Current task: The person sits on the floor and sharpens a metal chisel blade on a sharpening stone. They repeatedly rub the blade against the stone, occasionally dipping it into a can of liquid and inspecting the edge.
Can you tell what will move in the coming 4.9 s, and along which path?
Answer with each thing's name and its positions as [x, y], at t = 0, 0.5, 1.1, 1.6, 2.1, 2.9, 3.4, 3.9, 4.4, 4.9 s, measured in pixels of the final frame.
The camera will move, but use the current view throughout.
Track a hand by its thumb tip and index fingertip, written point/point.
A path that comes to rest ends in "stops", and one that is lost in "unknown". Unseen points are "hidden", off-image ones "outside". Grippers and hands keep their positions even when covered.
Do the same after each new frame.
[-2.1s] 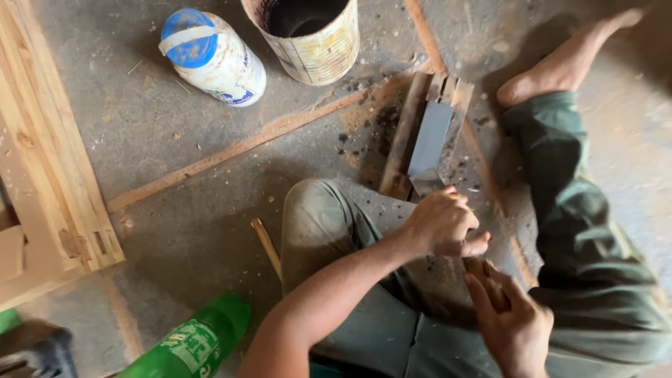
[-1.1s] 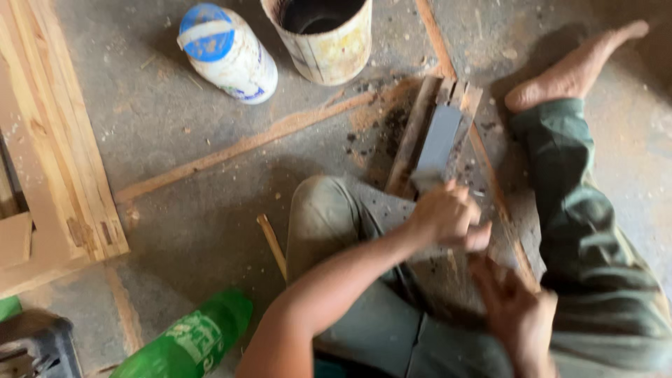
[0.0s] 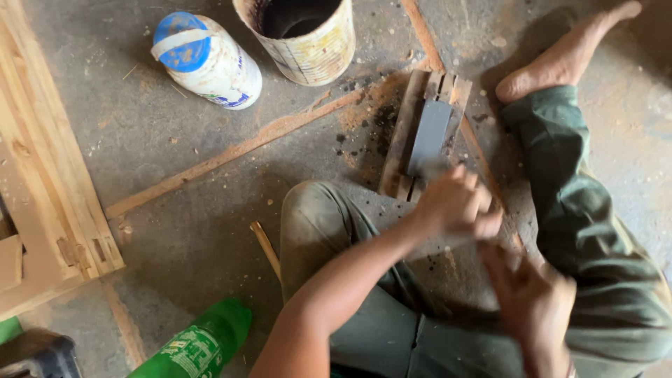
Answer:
wide chisel with wooden handle: [470, 220] [469, 217] [489, 167] [478, 163] [474, 162] [457, 240] [455, 228] [459, 232] [464, 226] [462, 227]
left hand: [493, 218]/[469, 215] [501, 210]/[471, 207] [519, 166]/[485, 168] [506, 161]/[468, 167] [496, 159]/[471, 158] [486, 237]/[458, 233] [483, 222]/[452, 221] [490, 223]/[467, 218] [495, 216]/[467, 210] [497, 219]/[464, 207]
right hand: [488, 253]/[499, 247] [484, 253]/[500, 250] [511, 205]/[525, 202] [493, 197]/[508, 193] [487, 199]/[499, 194] [468, 267]/[484, 259] [463, 268]/[474, 255] [474, 270]/[503, 250] [485, 264]/[488, 256] [480, 266]/[494, 256]

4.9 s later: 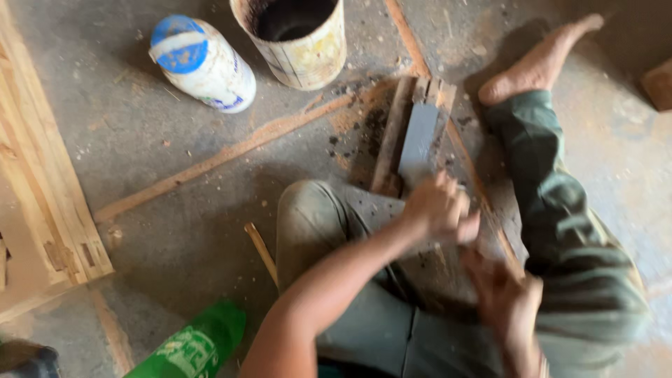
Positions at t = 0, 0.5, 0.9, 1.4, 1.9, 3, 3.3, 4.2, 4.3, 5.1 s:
wide chisel with wooden handle: [452, 225] [457, 216] [476, 161] [476, 160] [493, 142] [443, 191] [440, 192] [429, 197] [433, 197] [422, 199]
left hand: [482, 216]/[451, 206] [486, 195]/[460, 202] [510, 144]/[478, 156] [514, 145]/[482, 148] [515, 133]/[488, 142] [414, 131]/[396, 105] [406, 128]/[393, 107] [408, 131]/[399, 115] [411, 126]/[402, 113] [383, 113]/[383, 107]
right hand: [470, 259]/[482, 249] [482, 243]/[492, 231] [502, 194]/[510, 191] [501, 189]/[510, 183] [511, 169]/[529, 156] [447, 249]/[457, 249] [445, 248]/[454, 247] [439, 251]/[451, 247] [440, 251]/[454, 248] [461, 283]/[475, 276]

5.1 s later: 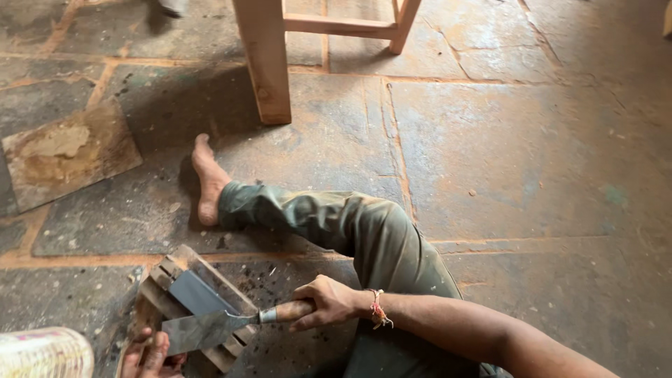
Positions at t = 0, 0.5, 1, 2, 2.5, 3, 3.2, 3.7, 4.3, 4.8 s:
wide chisel with wooden handle: [233, 323] [226, 322] [227, 328] [268, 262] [267, 258] [270, 264] [271, 271] [263, 280] [260, 288] [257, 301]
grey rectangular sharpening stone: [204, 301] [204, 301] [204, 301] [197, 328] [190, 326] [182, 313] [197, 315] [200, 299] [207, 299] [209, 295]
left hand: [149, 323]/[148, 318] [145, 344]/[137, 331] [148, 338]/[146, 331] [185, 282]/[140, 299] [180, 289]/[142, 296] [208, 313]/[158, 329] [237, 326]/[191, 342] [231, 315]/[191, 330] [237, 315]/[200, 334] [243, 327]/[204, 308]
right hand: [296, 332]/[304, 311] [286, 332]/[297, 312] [286, 336]/[285, 315] [285, 305]/[290, 290] [287, 303]/[303, 292] [288, 299]/[302, 295] [290, 294]/[303, 296] [285, 304]/[301, 295] [290, 310]/[303, 297] [291, 314]/[303, 301]

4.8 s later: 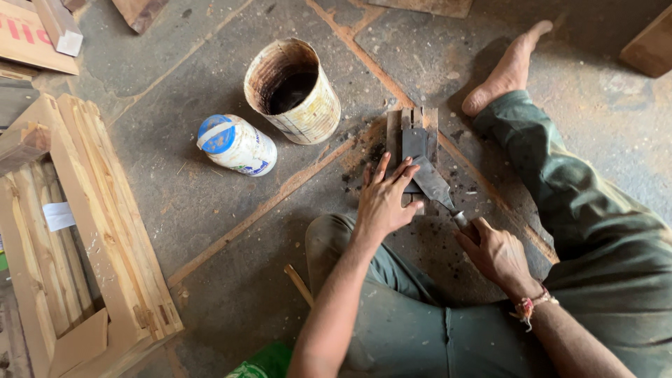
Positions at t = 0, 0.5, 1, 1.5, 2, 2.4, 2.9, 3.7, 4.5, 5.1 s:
wide chisel with wooden handle: [445, 200] [444, 199] [426, 204] [428, 190] [421, 184] [416, 142] [418, 140] [420, 167] [418, 173] [422, 208]
left hand: [419, 204]/[411, 165] [430, 222]/[417, 166] [415, 233]/[415, 186] [417, 215]/[416, 171] [412, 207]/[412, 162] [403, 158]/[410, 119] [399, 160]/[407, 122] [402, 188]/[411, 154] [403, 191]/[411, 153] [403, 221]/[412, 187]
right hand: [457, 235]/[475, 238] [457, 235]/[477, 237] [415, 210]/[419, 178] [424, 187]/[426, 160] [415, 185]/[419, 153] [409, 143]/[412, 118] [411, 143]/[415, 118] [415, 173]/[420, 146] [415, 168]/[415, 143] [417, 203]/[419, 174]

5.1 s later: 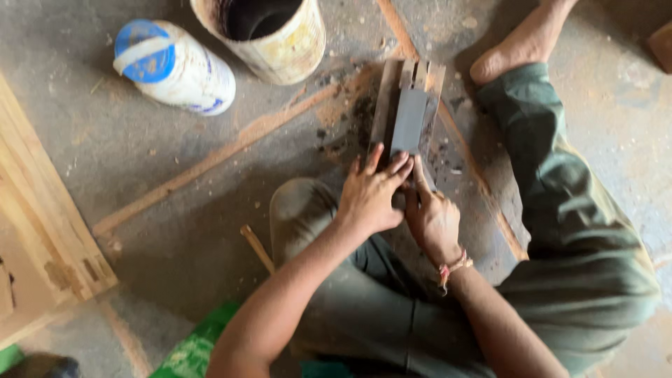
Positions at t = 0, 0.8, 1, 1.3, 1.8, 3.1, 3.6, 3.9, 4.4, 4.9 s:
wide chisel with wooden handle: [413, 189] [420, 112] [408, 182] [422, 107] [429, 106] [421, 175] [425, 132] [417, 127] [413, 142] [427, 132]
left hand: [388, 198]/[404, 160] [390, 129]/[413, 90] [384, 198]/[400, 152] [394, 130]/[407, 80] [397, 132]/[424, 94] [392, 197]/[406, 157] [396, 156]/[422, 103] [404, 156]/[424, 92] [387, 172]/[400, 121] [402, 162]/[417, 115]
right hand: [408, 182]/[419, 150] [410, 110]/[424, 78] [402, 174]/[416, 143] [410, 109]/[424, 76] [418, 105]/[433, 72] [411, 172]/[426, 139] [414, 136]/[429, 101] [410, 156]/[412, 124] [401, 144]/[415, 108] [420, 133]/[431, 96]

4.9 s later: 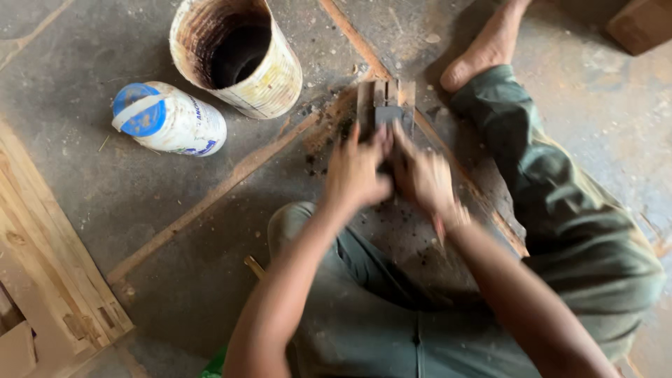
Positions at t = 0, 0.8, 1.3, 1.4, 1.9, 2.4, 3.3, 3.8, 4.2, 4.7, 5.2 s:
wide chisel with wooden handle: [399, 155] [412, 133] [402, 150] [402, 122] [395, 124] [398, 121] [407, 150] [406, 157] [407, 193] [399, 198] [396, 193]
left hand: [380, 185]/[388, 141] [385, 161]/[398, 123] [377, 169]/[389, 131] [375, 144]/[391, 106] [370, 146]/[383, 108] [374, 145]/[388, 103] [380, 174]/[393, 133] [389, 185]/[396, 138] [392, 218]/[394, 169] [383, 225]/[382, 178] [381, 214]/[381, 167]
right hand: [393, 157]/[398, 122] [404, 140]/[410, 107] [395, 152]/[399, 119] [394, 126]/[400, 93] [386, 126]/[393, 94] [391, 123]/[398, 89] [398, 153]/[407, 118] [398, 161]/[407, 127] [400, 190]/[410, 156] [389, 196]/[401, 159] [388, 190]/[400, 158]

